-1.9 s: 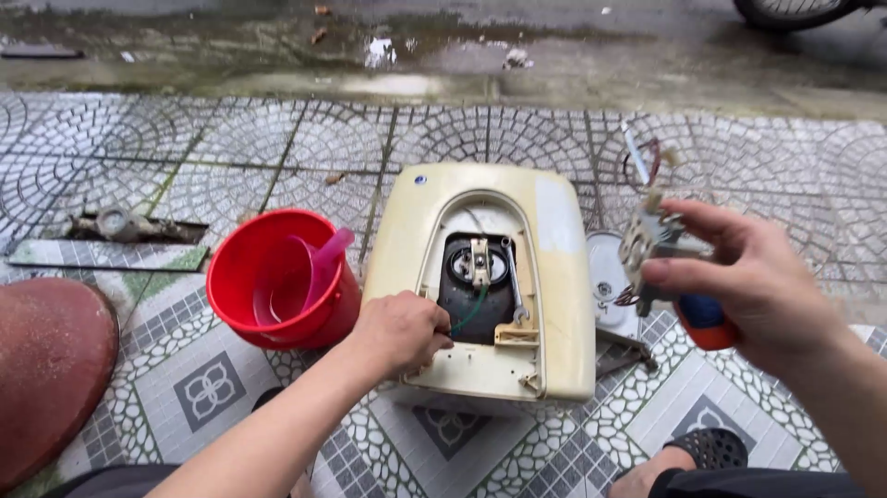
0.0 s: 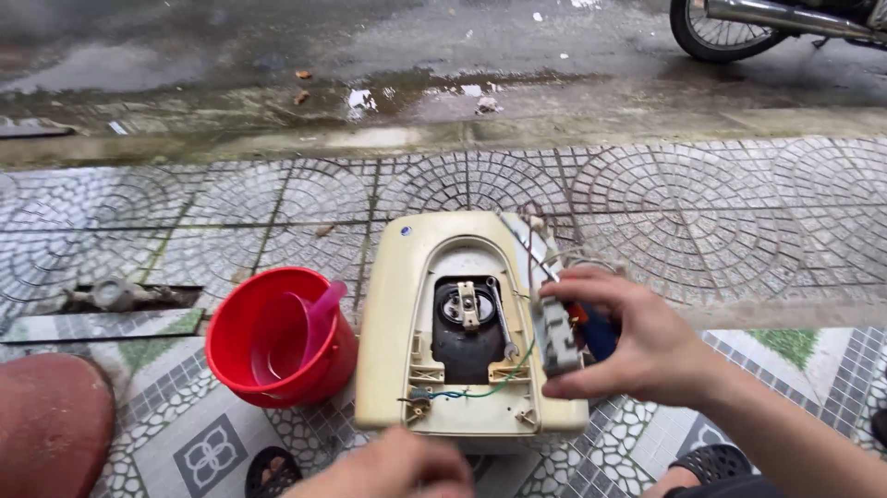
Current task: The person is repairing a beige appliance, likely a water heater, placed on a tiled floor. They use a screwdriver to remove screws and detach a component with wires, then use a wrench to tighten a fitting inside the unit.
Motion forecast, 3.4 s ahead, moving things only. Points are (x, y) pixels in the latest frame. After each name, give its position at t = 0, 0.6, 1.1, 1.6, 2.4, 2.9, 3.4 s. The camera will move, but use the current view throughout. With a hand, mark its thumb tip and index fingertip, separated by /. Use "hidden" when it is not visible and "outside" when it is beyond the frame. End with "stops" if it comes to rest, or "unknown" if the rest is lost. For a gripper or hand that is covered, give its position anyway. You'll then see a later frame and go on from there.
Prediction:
metal thermostat with wires: (557, 332) (514, 366) (464, 397) (470, 389) hidden hidden (450, 482)
orange and blue screwdriver: (579, 313) (510, 308) (536, 327) (535, 310) (833, 275) (862, 308) (567, 347)
left hand: (471, 489)/outside (477, 349)/(476, 325) (436, 367)/(435, 356) (450, 372)/(432, 338) unknown
right hand: (554, 393)/(539, 299) (527, 404)/(474, 330) (573, 379)/(563, 368) (541, 358)/(521, 341) (768, 282)/(785, 279) (794, 305)/(804, 296) (552, 354)/(531, 324)

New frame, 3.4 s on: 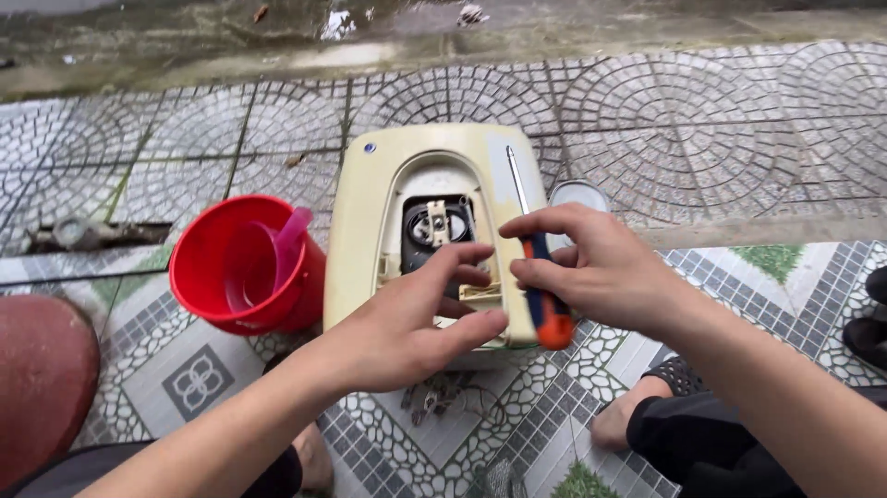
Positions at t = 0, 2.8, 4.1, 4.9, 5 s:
orange and blue screwdriver: (535, 256) hidden (456, 301) (478, 295) (478, 295)
silver combination wrench: (471, 224) (471, 224) (373, 221) (433, 239) (437, 230)
left hand: (498, 320)/(492, 255) (368, 288)/(386, 267) (371, 234)/(369, 226) (411, 254)/(416, 262) (412, 224)/(425, 229)
right hand: (517, 263)/(498, 234) (700, 125)/(664, 69) (462, 319)/(487, 307) (447, 256)/(428, 232) (448, 233)/(432, 225)

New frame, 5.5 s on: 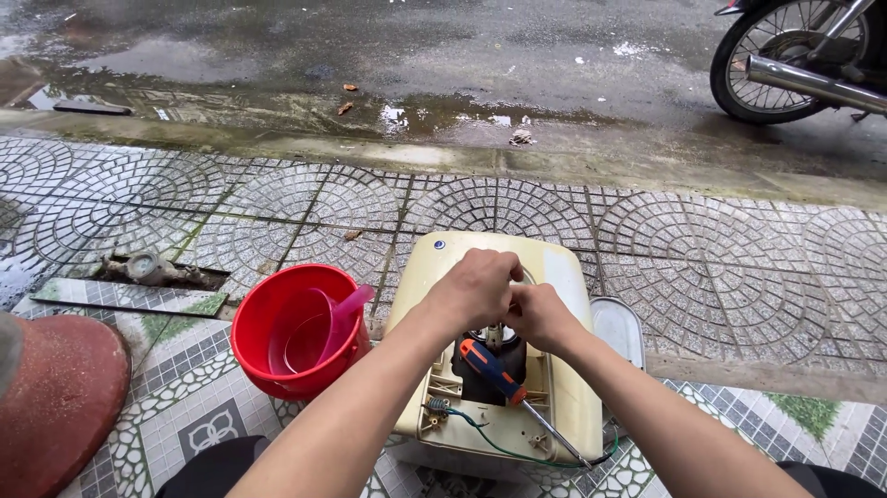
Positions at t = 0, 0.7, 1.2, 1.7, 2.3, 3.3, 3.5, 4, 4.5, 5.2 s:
left hand: (502, 286)/(513, 279) (484, 283)/(496, 276) (496, 282)/(503, 278) (487, 280)/(495, 278) (487, 287)/(500, 282) (502, 278)/(496, 278) (500, 279)/(495, 279) (491, 281)/(490, 278) stops

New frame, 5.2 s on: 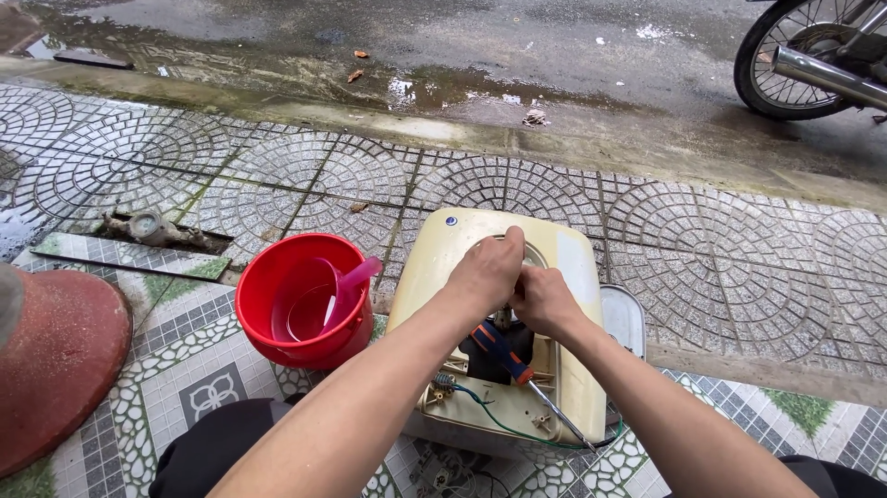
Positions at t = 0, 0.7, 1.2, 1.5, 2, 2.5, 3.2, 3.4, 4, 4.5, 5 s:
left hand: (505, 263)/(508, 260) (510, 271)/(521, 262) (511, 270)/(521, 263) (513, 272)/(520, 264) (519, 281)/(526, 271) (517, 272)/(520, 266) (524, 281)/(530, 271) (524, 281)/(528, 270) (523, 284)/(529, 275) (512, 280)/(522, 265) (511, 279)/(522, 270)
right hand: (515, 289)/(516, 295) (510, 291)/(517, 295) (520, 292)/(522, 301) (518, 291)/(530, 302) (515, 298)/(524, 309) (520, 295)/(524, 301) (517, 298)/(528, 309) (519, 299)/(528, 313) (519, 299)/(530, 318) (518, 292)/(523, 302) (518, 296)/(523, 310)

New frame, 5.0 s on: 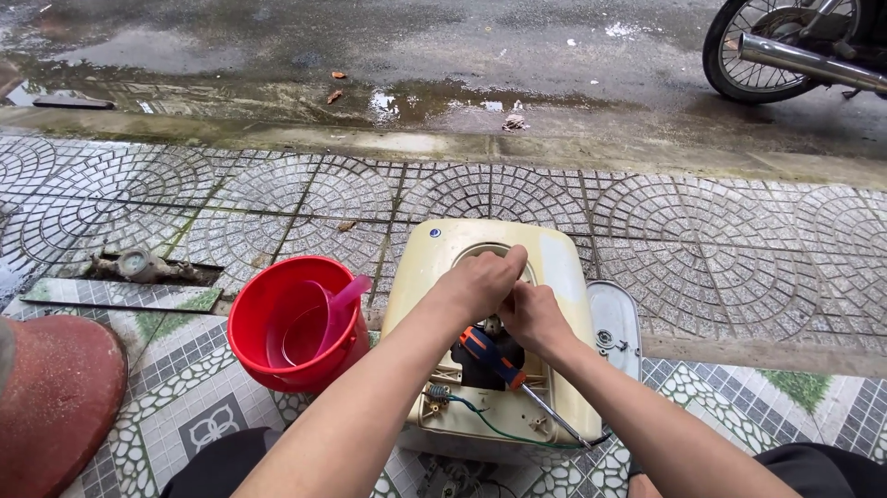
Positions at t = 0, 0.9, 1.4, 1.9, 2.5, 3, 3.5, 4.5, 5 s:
right hand: (507, 302)/(513, 315) (503, 307)/(510, 319) (507, 304)/(512, 317) (508, 304)/(511, 317) (507, 301)/(508, 311) (508, 302)/(511, 306) (507, 302)/(514, 313) (502, 304)/(507, 310) (497, 295)/(499, 297)

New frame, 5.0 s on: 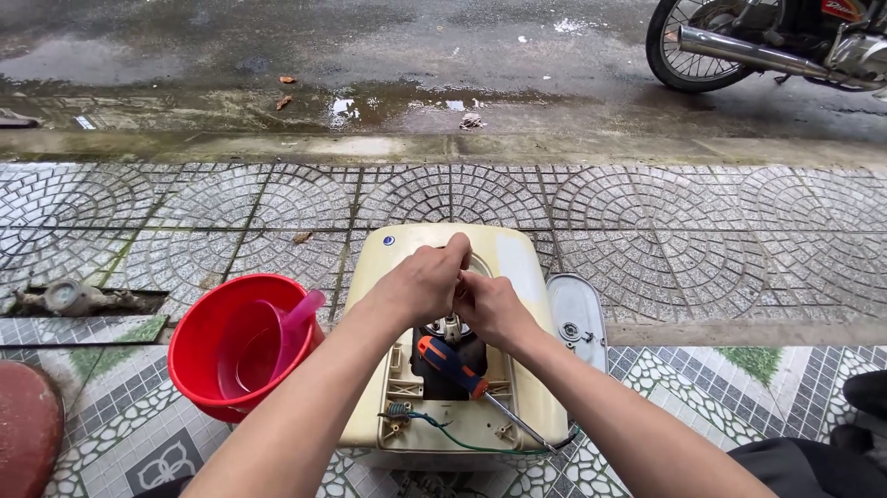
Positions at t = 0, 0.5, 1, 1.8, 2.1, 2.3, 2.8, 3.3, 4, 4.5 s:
right hand: (453, 300)/(456, 302) (458, 296)/(459, 309) (454, 305)/(453, 327) (455, 300)/(471, 320) (454, 297)/(472, 320) (456, 296)/(469, 319) (452, 298)/(462, 310) (452, 315)/(457, 314) (467, 305)/(468, 316) (449, 315)/(460, 315)

